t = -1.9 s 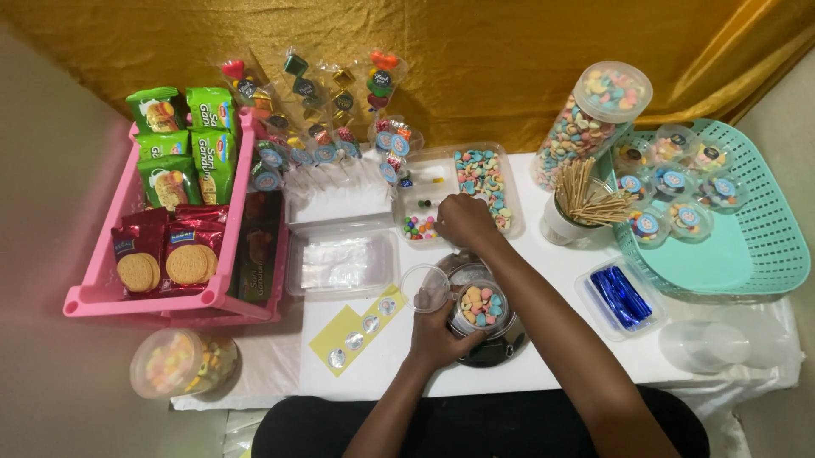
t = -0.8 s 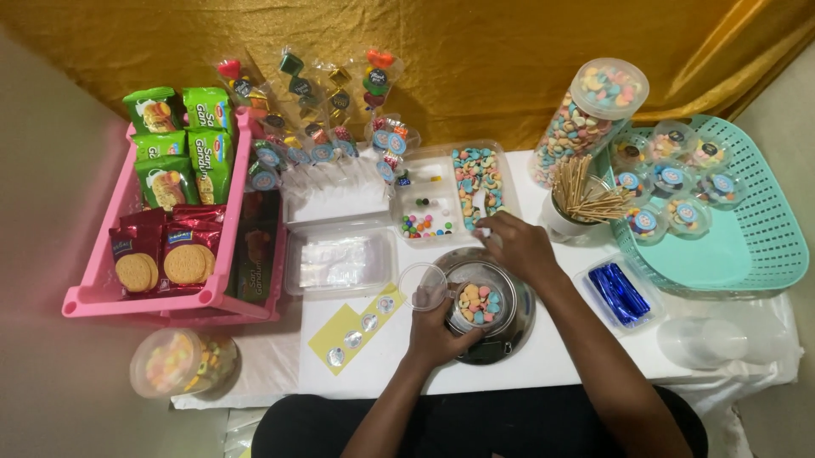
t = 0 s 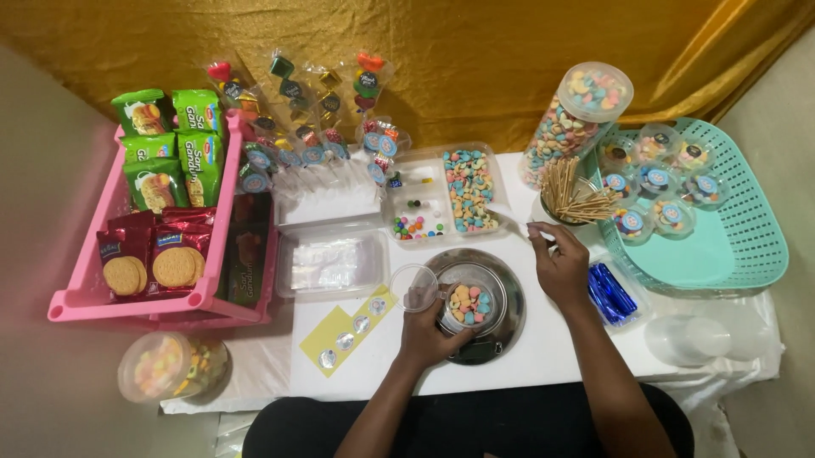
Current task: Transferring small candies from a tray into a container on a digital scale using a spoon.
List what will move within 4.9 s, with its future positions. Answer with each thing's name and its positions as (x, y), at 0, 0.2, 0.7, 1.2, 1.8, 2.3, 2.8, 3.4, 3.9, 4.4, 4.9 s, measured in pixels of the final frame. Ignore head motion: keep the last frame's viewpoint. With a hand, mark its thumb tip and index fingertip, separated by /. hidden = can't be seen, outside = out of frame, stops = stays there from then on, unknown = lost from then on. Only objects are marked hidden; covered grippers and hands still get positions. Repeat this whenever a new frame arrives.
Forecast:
white plastic spoon: (517, 220) (505, 229) (498, 231) (501, 227) (516, 224) (493, 219) stops
right hand: (532, 228)/(531, 226) (521, 234)/(518, 234) (515, 235)/(512, 235) (523, 233)/(516, 230) (537, 228)/(534, 226) (510, 236)/(508, 236) (522, 232)/(515, 234) (516, 237)/(510, 235) (513, 233)/(507, 235) (516, 236)/(515, 237) (521, 229)/(518, 235)

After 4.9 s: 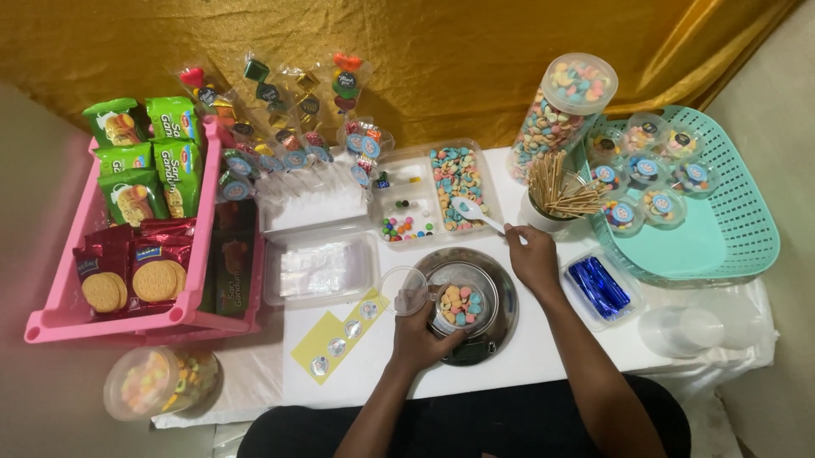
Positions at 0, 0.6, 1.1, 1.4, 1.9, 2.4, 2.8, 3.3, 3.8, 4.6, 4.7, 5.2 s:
white plastic spoon: (484, 219) (496, 226) (499, 271) (502, 276) (504, 279) (499, 284) (495, 286) (501, 259) (477, 227) (492, 216) stops
blue heart-shaped candy: (463, 207) (469, 215) (466, 274) (469, 284) hidden hidden hidden hidden hidden hidden hidden hidden
right hand: (510, 225)/(508, 231) (527, 231)/(524, 235) (533, 260)/(528, 269) (526, 267)/(525, 268) (540, 273)/(536, 270) (530, 277)/(523, 276) (523, 282)/(517, 279) (530, 260)/(524, 254) (494, 236)/(494, 232) (502, 217)/(504, 218) (515, 210)/(517, 215) (517, 217)/(519, 224)

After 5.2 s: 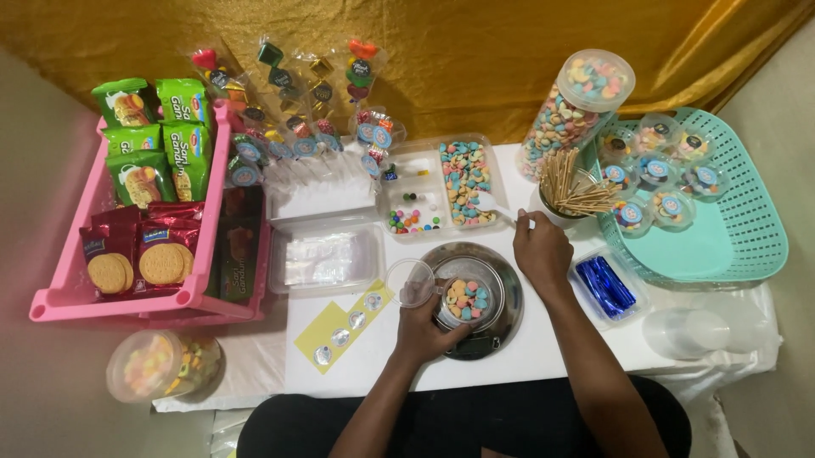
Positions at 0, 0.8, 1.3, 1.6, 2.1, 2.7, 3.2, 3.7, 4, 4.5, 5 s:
white plastic spoon: (500, 211) (511, 251) (504, 269) (504, 268) (505, 267) (509, 271) (507, 274) (501, 277) (497, 278) (492, 279) (506, 273)
spoonful of orange and blue candies: hidden (481, 248) (464, 282) (463, 283) (464, 285) hidden hidden hidden hidden hidden hidden
right hand: (525, 213)/(527, 220) (557, 244)/(549, 250) (533, 262)/(528, 264) (535, 266)/(529, 263) (535, 261)/(529, 257) (540, 266)/(534, 265) (535, 269)/(530, 269) (529, 268)/(526, 270) (525, 270)/(523, 271) (512, 271)/(511, 273) (533, 267)/(532, 268)

